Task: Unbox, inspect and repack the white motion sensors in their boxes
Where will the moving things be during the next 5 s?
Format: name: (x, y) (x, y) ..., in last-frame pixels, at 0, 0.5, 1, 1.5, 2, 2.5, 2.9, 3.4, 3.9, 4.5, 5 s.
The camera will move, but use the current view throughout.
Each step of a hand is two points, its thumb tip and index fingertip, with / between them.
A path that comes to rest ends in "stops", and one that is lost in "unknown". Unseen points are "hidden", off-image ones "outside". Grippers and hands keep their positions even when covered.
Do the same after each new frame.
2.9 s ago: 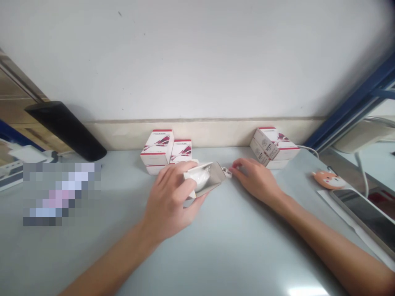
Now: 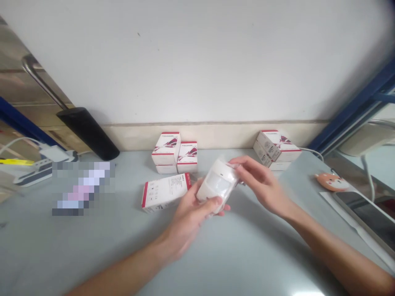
white motion sensor: (217, 186) (227, 192) (217, 204) (215, 207) (216, 206) (224, 202) (222, 212) (219, 216) (218, 212) (221, 215) (221, 217)
clear plastic bag: (221, 177) (233, 173) (239, 153) (233, 151) (236, 147) stops
left hand: (222, 198)/(219, 182) (218, 189)/(229, 191) (216, 194)/(227, 195) (206, 196)/(223, 196) (207, 188)/(226, 195) (222, 198)/(227, 191) (217, 189)/(233, 218) (215, 195)/(231, 218) (215, 193)/(231, 216) (214, 191)/(235, 214) (217, 195)/(235, 219)
right hand: (236, 167)/(227, 169) (248, 154)/(243, 156) (251, 155)/(254, 154) (252, 158)/(249, 147) (226, 172)/(228, 189) (312, 123)/(289, 142) (336, 112)/(321, 131) (299, 126)/(291, 134) (303, 126)/(298, 134) (314, 125)/(309, 132) (300, 128)/(301, 128)

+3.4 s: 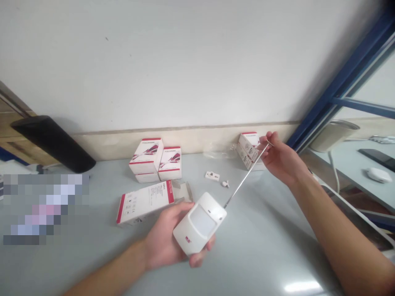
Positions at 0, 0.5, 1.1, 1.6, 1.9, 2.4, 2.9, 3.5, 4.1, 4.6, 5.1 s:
white motion sensor: (199, 224) (200, 220) (201, 223) (201, 226) (199, 225) (194, 222) (192, 223) (187, 217) (191, 211) (193, 213) (183, 207)
left hand: (196, 203)/(212, 226) (196, 200)/(212, 224) (195, 198)/(216, 220) (198, 202)/(216, 226) (196, 201)/(215, 225) (190, 200)/(208, 221) (189, 201)/(208, 222) (181, 198)/(201, 207) (183, 201)/(202, 202) (184, 203)/(203, 206) (174, 197)/(195, 200)
right hand: (271, 130)/(265, 137) (275, 129)/(272, 136) (282, 129)/(279, 135) (272, 132)/(273, 131) (271, 132)/(274, 129) (234, 153)/(232, 155) (222, 167)/(225, 172) (207, 187)/(199, 189) (230, 167)/(226, 153) (228, 163)/(229, 154) (234, 155)/(233, 151)

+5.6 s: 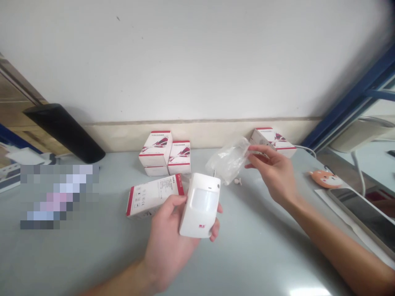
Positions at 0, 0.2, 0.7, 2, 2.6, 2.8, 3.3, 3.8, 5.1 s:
white motion sensor: (201, 206) (203, 210) (212, 221) (209, 200) (212, 193) (216, 191) (217, 194) (217, 197) (213, 182)
clear plastic bag: (228, 160) (227, 166) (231, 166) (214, 165) (219, 171) (216, 170) (218, 183) (217, 191) (212, 181)
left hand: (190, 195)/(213, 200) (193, 196)/(218, 202) (198, 202)/(202, 179) (197, 190)/(194, 196) (209, 199)/(203, 180) (214, 200)/(214, 187) (217, 208)/(215, 186) (221, 220)/(215, 190) (213, 201)/(185, 162)
right hand: (247, 154)/(247, 150) (245, 156)/(244, 153) (249, 156)/(248, 153) (221, 191)/(208, 191) (219, 212)/(210, 189) (225, 202)/(214, 183) (222, 216)/(213, 198) (221, 213)/(217, 207) (237, 169)/(235, 175)

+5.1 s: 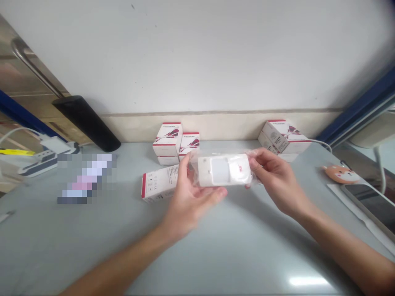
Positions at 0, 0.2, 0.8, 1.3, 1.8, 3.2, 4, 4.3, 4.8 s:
red and white sensor box: (162, 183) (162, 183) (162, 183) (162, 183) (162, 183) (162, 183) (162, 183) (162, 183) (179, 180)
white motion sensor: (224, 170) (229, 179) (229, 178) (227, 187) (227, 187) (224, 178) (219, 169) (221, 167) (237, 152)
clear plastic bag: (222, 169) (228, 175) (229, 178) (227, 187) (227, 187) (223, 178) (219, 169) (221, 167) (238, 149)
left hand: (224, 187)/(197, 150) (224, 197)/(223, 168) (225, 193)/(222, 173) (221, 183)/(220, 179) (213, 171)/(227, 196) (213, 175)/(224, 195) (199, 163)/(226, 175) (203, 169)/(236, 191) (202, 185)/(203, 163)
right hand: (248, 158)/(246, 164) (248, 159)/(246, 168) (245, 157)/(244, 167) (242, 160)/(245, 174) (241, 158)/(245, 175) (246, 158)/(250, 174) (235, 184)/(234, 157) (236, 174)/(230, 160) (245, 161)/(231, 158)

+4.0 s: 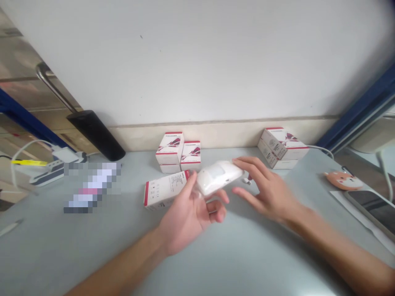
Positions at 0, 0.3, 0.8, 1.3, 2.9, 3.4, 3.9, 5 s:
red and white sensor box: (167, 189) (167, 189) (181, 188) (203, 189) hidden hidden (217, 203) (217, 204)
white motion sensor: (218, 177) (221, 175) (235, 160) (241, 163) (238, 185) (230, 215) (219, 198) hidden
clear plastic bag: (218, 177) (221, 175) (237, 157) (240, 159) (240, 182) (230, 215) (219, 198) hidden
left hand: (200, 171)/(225, 182) (203, 176)/(236, 198) (203, 193)/(204, 171) (212, 195)/(216, 164) unknown
right hand: (235, 191)/(233, 165) (235, 181)/(229, 168) (243, 169)/(230, 165) (240, 185)/(245, 176) (234, 212)/(248, 202) (232, 230)/(233, 212) (237, 222)/(233, 185) (234, 219)/(229, 189)

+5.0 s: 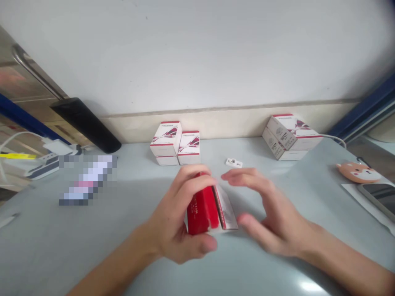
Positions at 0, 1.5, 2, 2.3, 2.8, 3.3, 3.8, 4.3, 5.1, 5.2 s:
red and white sensor box: (211, 207) (207, 228) (205, 230) (204, 236) (206, 233) (210, 230) (192, 200) (195, 187) (203, 193) (204, 194)
white mounting bracket plate: (234, 163) (216, 228) (191, 220) (193, 228) (200, 220) (203, 213) (186, 208) (192, 188) (200, 186) (204, 181)
small white swivel joint: hidden hidden hidden hidden hidden hidden (249, 173) (215, 191) hidden hidden
left hand: (226, 259)/(225, 186) (190, 221)/(215, 165) (189, 200)/(210, 163) (192, 195)/(217, 175) (204, 198)/(220, 193) (203, 200)/(213, 195) (191, 197)/(193, 159) (193, 183)/(195, 158) (201, 192)/(204, 150) (205, 191)/(204, 150)
right hand: (233, 217)/(228, 185) (228, 224)/(203, 210) (220, 197)/(207, 214) (223, 205)/(207, 224) (220, 204)/(190, 207) (222, 195)/(196, 203) (254, 171)/(254, 166) (227, 193)/(214, 185) (230, 176)/(213, 163) (227, 180)/(218, 154)

